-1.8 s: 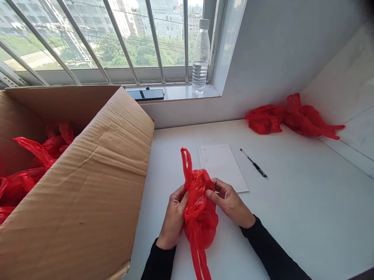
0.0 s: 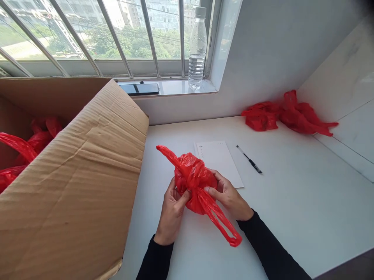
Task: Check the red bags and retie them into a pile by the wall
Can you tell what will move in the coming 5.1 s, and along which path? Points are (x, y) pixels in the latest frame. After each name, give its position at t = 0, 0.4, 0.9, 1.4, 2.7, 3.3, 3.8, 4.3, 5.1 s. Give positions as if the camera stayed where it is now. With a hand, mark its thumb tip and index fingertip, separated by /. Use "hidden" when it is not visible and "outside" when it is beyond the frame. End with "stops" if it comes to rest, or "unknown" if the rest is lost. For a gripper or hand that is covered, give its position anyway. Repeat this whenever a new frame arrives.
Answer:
knotted red plastic bag: (195, 184) (192, 182) (194, 181) (195, 179) (199, 202) (197, 204) (194, 203) (197, 201) (198, 194)
left hand: (193, 187)/(190, 173) (182, 182)/(186, 171) (196, 186)/(190, 173) (201, 191)/(192, 170) (194, 190)/(194, 178) (194, 188)/(195, 177) (191, 186)/(192, 176) (189, 185)/(192, 174) (196, 191)/(193, 172)
right hand: (205, 186)/(201, 172) (204, 185)/(201, 171) (204, 186)/(203, 170) (209, 181)/(207, 166) (209, 179)/(203, 175) (207, 182)/(200, 178) (203, 186)/(198, 184) (206, 180)/(202, 181) (207, 181)/(202, 174)

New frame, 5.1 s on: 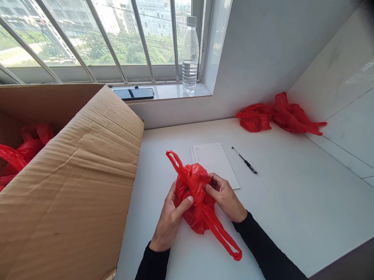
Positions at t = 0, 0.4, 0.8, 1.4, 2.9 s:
knotted red plastic bag: (195, 198) (190, 192) (193, 193) (193, 193) (184, 184)
left hand: (193, 195)/(189, 176) (184, 185)/(181, 172) (184, 188)/(183, 173) (192, 196)/(188, 177) (185, 192)/(171, 170)
right hand: (203, 185)/(199, 177) (199, 189)/(195, 176) (201, 189)/(199, 181) (202, 185)/(198, 179) (200, 192)/(196, 185)

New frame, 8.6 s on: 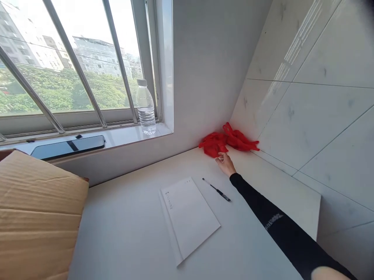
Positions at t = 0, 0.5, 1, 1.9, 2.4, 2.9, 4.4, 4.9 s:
knotted red plastic bag: (212, 147) (215, 151) (205, 175) outside outside outside outside outside
right hand: (215, 156)/(217, 153) (219, 151)/(220, 150) (228, 173)/(223, 173) outside/(170, 268) (180, 274)/(175, 267) outside/(171, 267) (183, 268)/(166, 263) (183, 273)/(175, 278)

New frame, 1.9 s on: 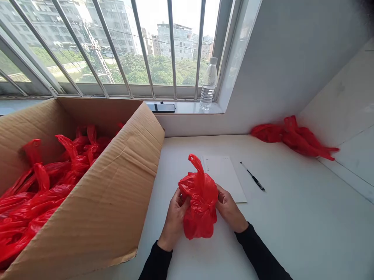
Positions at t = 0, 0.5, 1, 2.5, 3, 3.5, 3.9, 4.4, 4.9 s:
knotted red plastic bag: (199, 204) (202, 204) (197, 203) (193, 187) (197, 190) (192, 187) (187, 188) (185, 194) (187, 193)
left hand: (196, 196)/(194, 184) (202, 201)/(199, 189) (196, 199)/(197, 189) (189, 195)/(191, 182) (195, 199)/(197, 189) (194, 199)/(193, 192) (189, 196)/(189, 183) (172, 186)/(180, 179) (190, 195)/(185, 182)
right hand: (209, 195)/(203, 189) (209, 194)/(205, 191) (209, 196)/(203, 189) (212, 191)/(201, 185) (212, 193)/(205, 195) (205, 201)/(202, 189) (205, 199)/(200, 186) (206, 205)/(198, 201) (206, 199)/(202, 195)

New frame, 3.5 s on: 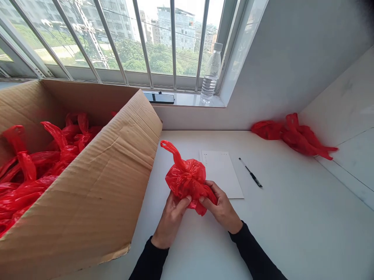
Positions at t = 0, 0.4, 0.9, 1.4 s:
knotted red plastic bag: (188, 183) (183, 183) (181, 190) (184, 188)
left hand: (190, 194)/(190, 187) (186, 192)/(185, 178) (168, 181)/(177, 174) (186, 191)/(182, 177)
right hand: (201, 197)/(199, 185) (201, 195)/(197, 182) (203, 201)/(195, 197) (203, 195)/(198, 191)

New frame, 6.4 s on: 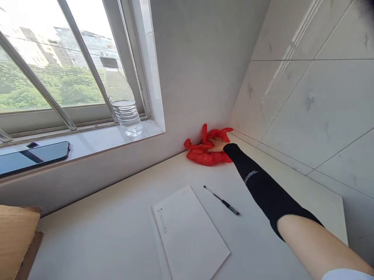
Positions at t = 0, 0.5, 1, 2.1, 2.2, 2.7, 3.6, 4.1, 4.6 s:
knotted red plastic bag: (203, 156) (212, 192) (221, 213) (229, 266) outside outside outside outside outside
long red plastic bag: (222, 157) (245, 194) (246, 200) stops
red plastic bag with loop handles: (217, 136) (230, 161) (242, 181) stops
right hand: (207, 147)/(207, 140) (218, 183)/(217, 170) (237, 213)/(234, 213) (233, 247)/(220, 236) outside outside outside outside outside

